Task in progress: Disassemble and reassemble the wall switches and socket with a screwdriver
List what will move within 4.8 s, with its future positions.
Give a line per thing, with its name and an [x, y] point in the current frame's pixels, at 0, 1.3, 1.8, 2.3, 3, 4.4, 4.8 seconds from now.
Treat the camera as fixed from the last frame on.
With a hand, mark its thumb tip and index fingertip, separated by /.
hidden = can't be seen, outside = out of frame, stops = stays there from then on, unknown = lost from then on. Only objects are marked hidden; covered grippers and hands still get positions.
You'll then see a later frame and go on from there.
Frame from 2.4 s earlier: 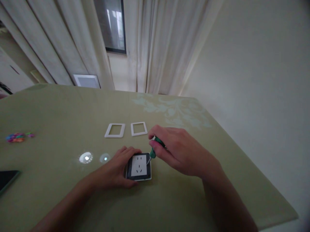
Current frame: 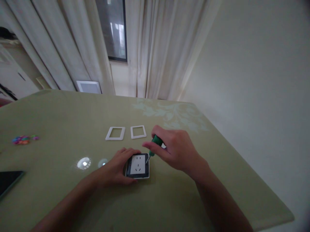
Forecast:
green-handled screwdriver: [154, 148] [148, 146] [146, 142] [145, 144] [153, 143] [154, 149] [154, 146]
right hand: [145, 141]/[151, 141] [143, 140]/[141, 133] [142, 145]/[134, 129] [138, 149]/[137, 140] [146, 138]/[150, 135] [150, 141]/[153, 143] [146, 141]/[150, 139]

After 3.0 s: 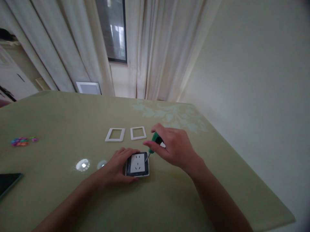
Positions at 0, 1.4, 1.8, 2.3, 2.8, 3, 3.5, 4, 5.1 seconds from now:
green-handled screwdriver: [154, 145] [155, 150] [154, 147] [152, 148] [156, 147] [155, 151] [157, 146] [154, 150] [153, 150]
right hand: [147, 139]/[150, 137] [150, 143]/[153, 145] [147, 142]/[151, 141] [147, 145]/[149, 144] [151, 142]/[152, 140] [151, 141]/[151, 144] [150, 138]/[153, 137] [151, 144]/[149, 141] [151, 148]/[144, 137]

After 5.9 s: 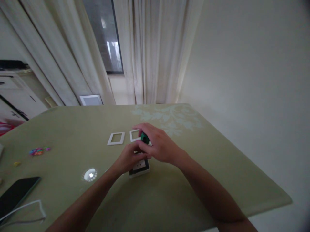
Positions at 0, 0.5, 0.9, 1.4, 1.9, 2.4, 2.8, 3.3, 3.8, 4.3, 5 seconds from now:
green-handled screwdriver: [144, 140] [146, 138] [146, 138] [143, 139] [138, 143] [134, 144] [132, 147] [135, 150] [133, 153] [134, 147] [132, 150]
dark socket module with white face: [139, 164] [139, 164] [139, 164] [139, 163] [141, 165] [140, 164] [139, 167] [141, 170] stops
left hand: [149, 154]/[147, 155] [150, 154]/[148, 155] [149, 155]/[147, 155] [136, 176]/[138, 154] [139, 179]/[142, 158] [139, 177]/[143, 157] [135, 180]/[142, 156] [135, 184]/[142, 163] unknown
right hand: [138, 142]/[132, 130] [138, 141]/[134, 127] [139, 142]/[135, 126] [136, 139]/[136, 122] [133, 144]/[130, 129] [122, 146]/[127, 140] [126, 145]/[124, 146] [124, 149]/[130, 146] [124, 154]/[126, 152] [127, 143]/[133, 143] [124, 151]/[128, 148]

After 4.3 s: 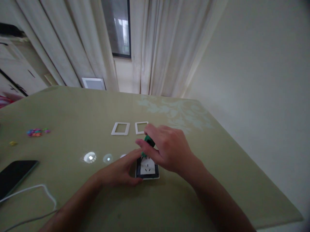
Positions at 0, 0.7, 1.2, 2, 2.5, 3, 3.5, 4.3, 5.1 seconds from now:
green-handled screwdriver: [147, 146] [144, 150] [147, 147] [146, 145] [149, 147] [146, 145] [149, 148] [166, 145] [163, 153]
dark socket module with white face: [147, 166] [148, 169] [148, 166] [148, 168] [148, 168] [148, 168] [148, 168] [150, 163] [144, 157]
left hand: [141, 182]/[151, 154] [140, 181]/[149, 161] [140, 181]/[151, 156] [145, 159]/[146, 164] [147, 161]/[142, 161] [145, 159]/[142, 159] [146, 159]/[142, 157] [150, 178]/[151, 150] [145, 170]/[143, 146]
right hand: [140, 141]/[145, 140] [137, 150]/[140, 145] [139, 144]/[145, 142] [136, 146]/[138, 137] [134, 147]/[140, 138] [135, 147]/[138, 130] [134, 147]/[137, 130] [154, 132]/[159, 123] [160, 154]/[160, 153]

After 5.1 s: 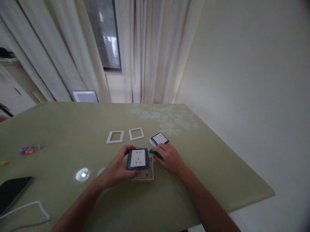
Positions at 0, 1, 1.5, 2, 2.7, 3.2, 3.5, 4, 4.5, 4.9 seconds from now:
dark socket module with white face: [138, 159] [108, 151] [112, 153] [116, 136] [158, 141] [162, 140] [155, 147] [105, 151] [107, 149] [111, 153]
left hand: [140, 170]/[137, 150] [103, 143]/[112, 134] [109, 144]/[115, 138] unknown
right hand: [153, 155]/[153, 154] [105, 164]/[104, 143] [107, 165]/[109, 147] [109, 146]/[119, 131] [153, 146]/[157, 139] [157, 142]/[161, 137] [154, 149]/[152, 144] [154, 142]/[151, 140] [155, 157]/[154, 156] [153, 156]/[152, 156]

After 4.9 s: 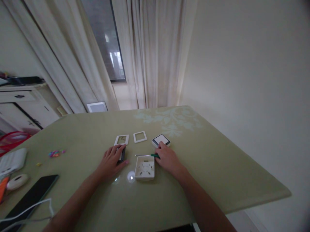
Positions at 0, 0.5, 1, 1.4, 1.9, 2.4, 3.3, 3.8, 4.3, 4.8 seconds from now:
green-handled screwdriver: [154, 155] [156, 145] [170, 138] [170, 137] [167, 135] [157, 136] [138, 123] [133, 121] [130, 121] [130, 122]
dark socket module with white face: [118, 155] [126, 153] [122, 154] [122, 154] [126, 154] [119, 154] [115, 150] stops
white plastic back box: [145, 168] [145, 168] [132, 157] [102, 152] [99, 149] stops
white wall switch with dark rim: [161, 142] [161, 142] [161, 142] [161, 142] [158, 143] [153, 147] [140, 163] stops
left hand: [126, 159]/[126, 146] [133, 158]/[135, 144] [141, 170]/[143, 152] [107, 150]/[107, 139] [131, 151]/[132, 141] [128, 156]/[135, 148] [143, 174]/[144, 155] [144, 174]/[144, 156] [144, 174]/[145, 156] [138, 160]/[139, 153]
right hand: [156, 157]/[155, 157] [159, 149]/[159, 151] [167, 135]/[166, 138] [169, 133]/[169, 134] [165, 134]/[165, 133] [159, 138]/[158, 140] [144, 125]/[150, 123] [141, 133]/[145, 135] [145, 131]/[147, 134] [145, 131]/[147, 134]

